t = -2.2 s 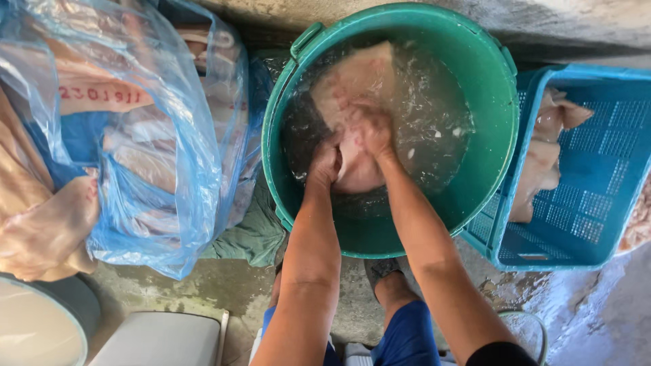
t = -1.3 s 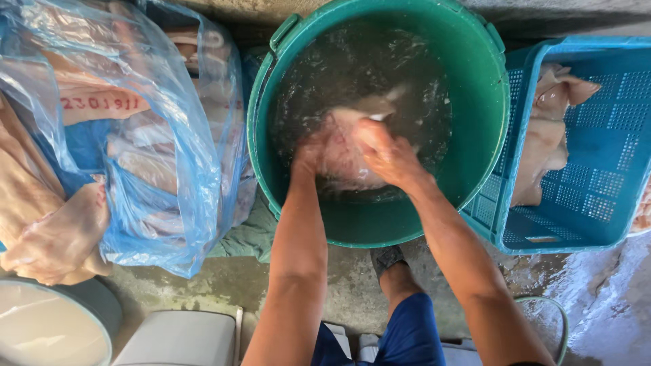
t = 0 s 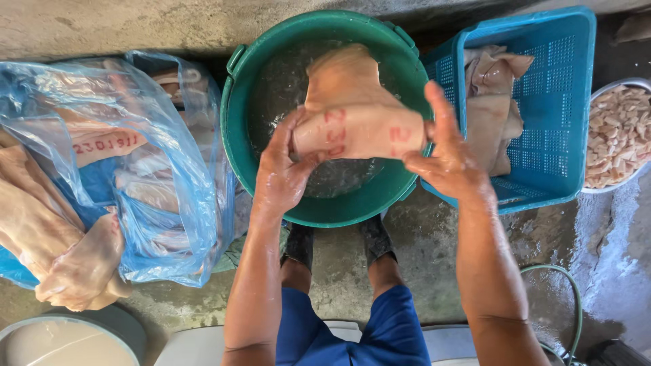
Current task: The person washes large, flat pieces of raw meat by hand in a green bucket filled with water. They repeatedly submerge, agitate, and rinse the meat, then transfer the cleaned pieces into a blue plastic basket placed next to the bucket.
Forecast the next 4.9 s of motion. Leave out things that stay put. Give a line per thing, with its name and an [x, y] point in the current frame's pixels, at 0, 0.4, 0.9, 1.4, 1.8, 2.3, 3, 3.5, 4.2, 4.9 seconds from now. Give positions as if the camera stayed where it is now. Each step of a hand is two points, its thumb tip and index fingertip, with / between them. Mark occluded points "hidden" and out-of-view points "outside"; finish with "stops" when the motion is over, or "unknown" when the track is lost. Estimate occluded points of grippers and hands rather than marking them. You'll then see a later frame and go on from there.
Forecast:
large pork skin slab with red stamp: [354, 114] [328, 107] [333, 127] [321, 148] [390, 156] [522, 181] [495, 92] stops
pale folded pork skin slab: hidden hidden hidden hidden hidden hidden hidden hidden [298, 123] [330, 111]
left hand: [324, 154]/[307, 112] [321, 147]/[307, 134] [319, 162]/[318, 162] [314, 172]/[291, 140] [395, 197]/[362, 145] [530, 211]/[518, 165] [498, 189]/[488, 150] [497, 132]/[504, 92] [295, 138]/[272, 130] [298, 119]/[297, 114]
right hand: [407, 157]/[431, 91] [353, 161]/[357, 120] [347, 121]/[351, 128] [344, 152]/[345, 145] [429, 150]/[435, 138] [564, 178]/[556, 168] [542, 152]/[557, 143] [499, 118]/[498, 112] [310, 149]/[324, 125] [327, 106]/[342, 97]

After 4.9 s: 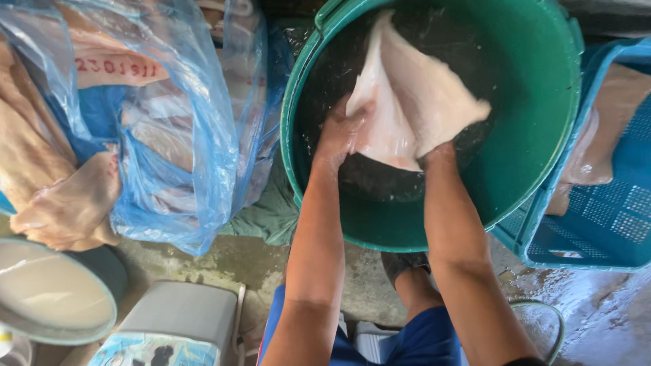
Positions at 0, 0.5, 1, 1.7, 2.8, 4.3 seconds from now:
pale folded pork skin slab: [409, 102] [376, 122] [391, 142] [381, 153] [589, 245] [585, 185]
left hand: [373, 106]/[369, 96] [354, 110]/[353, 101] [371, 115]/[383, 117] [362, 122]/[352, 118] [612, 281]/[640, 272] [578, 206]/[605, 170]
right hand: [405, 93]/[420, 82] [380, 145]/[385, 110] [396, 122]/[396, 110] [401, 141]/[406, 129] [636, 291]/[641, 270] [588, 206]/[589, 192]

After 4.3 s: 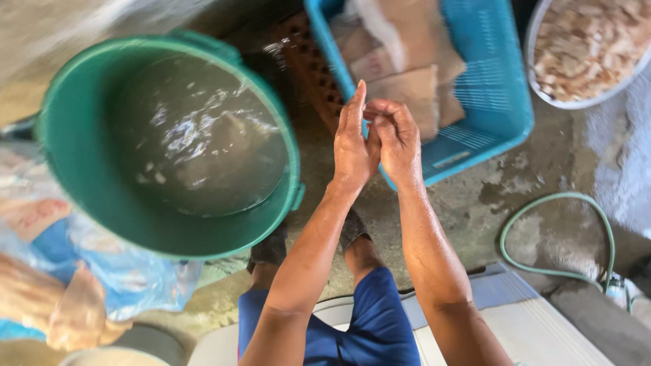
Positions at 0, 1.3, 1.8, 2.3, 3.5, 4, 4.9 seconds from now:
square pork skin slab with red stamp: hidden [260, 131] [247, 117] [265, 112] [266, 132] [269, 128] [249, 189]
left hand: [375, 124]/[358, 85] [238, 143]/[245, 137] [219, 134]/[230, 123] [231, 142]/[239, 135] [216, 143]/[222, 132] [255, 146]/[257, 145] [186, 240]/[200, 232]
right hand: [380, 120]/[373, 107] [227, 145]/[234, 137] [206, 144]/[210, 130] [252, 88]/[264, 74] [280, 130]/[288, 122] [256, 114]/[263, 107] [279, 229]/[288, 196]

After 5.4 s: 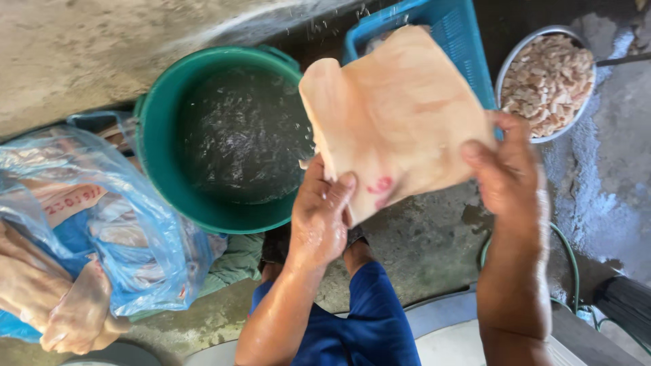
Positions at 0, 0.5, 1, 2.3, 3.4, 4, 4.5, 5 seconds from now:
square pork skin slab with red stamp: [395, 120] [479, 139] [465, 70] [373, 57] stops
small tan pork skin pieces: hidden hidden hidden hidden hidden [233, 143] [270, 148] [266, 142]
left hand: [348, 173]/[343, 150] [439, 153]/[436, 142] [449, 87]/[439, 72] [245, 153]/[225, 144] [287, 172]/[280, 166] [214, 146]/[205, 126] [261, 175]/[259, 170] [260, 153]/[264, 152]
right hand: [464, 145]/[480, 118] [531, 129]/[539, 118] [542, 67]/[550, 57] [268, 131]/[281, 107] [297, 130]/[310, 120] [302, 128]/[313, 122] [312, 124]/[321, 121] [279, 138]/[281, 124]

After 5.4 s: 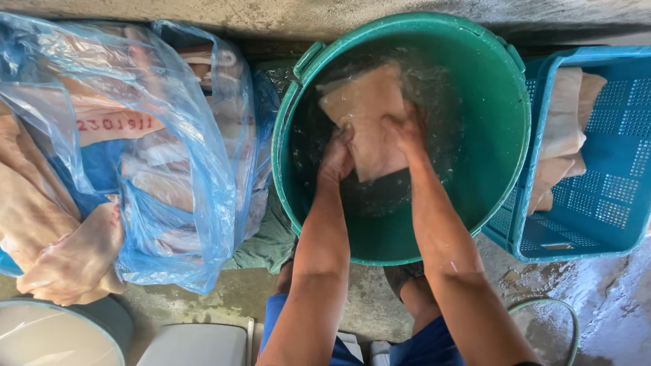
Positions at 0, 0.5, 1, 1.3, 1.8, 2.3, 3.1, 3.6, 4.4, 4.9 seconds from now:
small tan pork skin pieces: [368, 120] [380, 135] [385, 128] [350, 140] [331, 125] [335, 124] [349, 110] [345, 85] [504, 189] outside
left hand: [348, 126]/[355, 122] [350, 121]/[364, 128] [352, 126]/[340, 127] [342, 148]/[337, 149] [359, 143]/[350, 131] [329, 133]/[335, 133] [315, 132]/[346, 123] [345, 106]/[342, 107] [557, 274]/[530, 270] outside/[633, 301]
right hand: [380, 121]/[399, 99] [402, 155]/[396, 147] [411, 108]/[416, 105] [362, 139]/[368, 125] [328, 125]/[349, 97] [383, 142]/[385, 134] [370, 139]/[392, 108] [370, 128]/[391, 105] [579, 196]/[566, 172] outside

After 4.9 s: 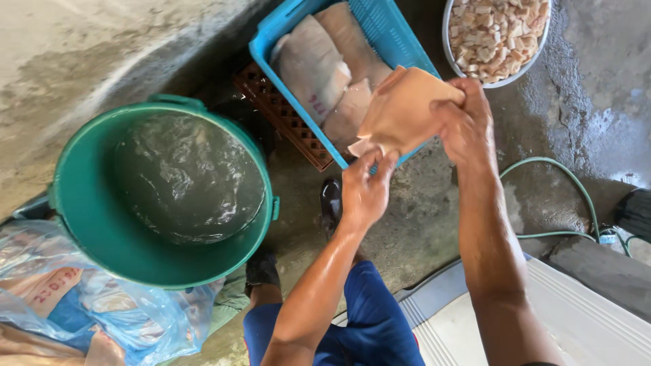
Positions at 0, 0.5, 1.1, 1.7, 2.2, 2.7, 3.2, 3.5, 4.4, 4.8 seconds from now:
small tan pork skin pieces: [407, 112] [401, 95] [350, 88] stops
ragged pale pork skin pieces: hidden hidden hidden hidden hidden hidden [216, 168] [211, 158] [212, 182] [219, 180]
left hand: [392, 154]/[382, 168] [420, 156]/[405, 141] [271, 142]/[262, 127] [206, 176]/[200, 172] [231, 171]/[233, 172] [246, 171]/[245, 170] [191, 173]/[222, 158] [195, 180]/[219, 160] [172, 185]/[199, 164] [195, 169]/[211, 156]
right hand: [434, 104]/[443, 87] [452, 119]/[461, 108] [288, 137]/[282, 131] [247, 141]/[252, 117] [261, 141]/[264, 118] [269, 145]/[270, 123] [216, 160]/[218, 144] [193, 137]/[204, 114] [197, 173]/[202, 155] [220, 187]/[213, 134]

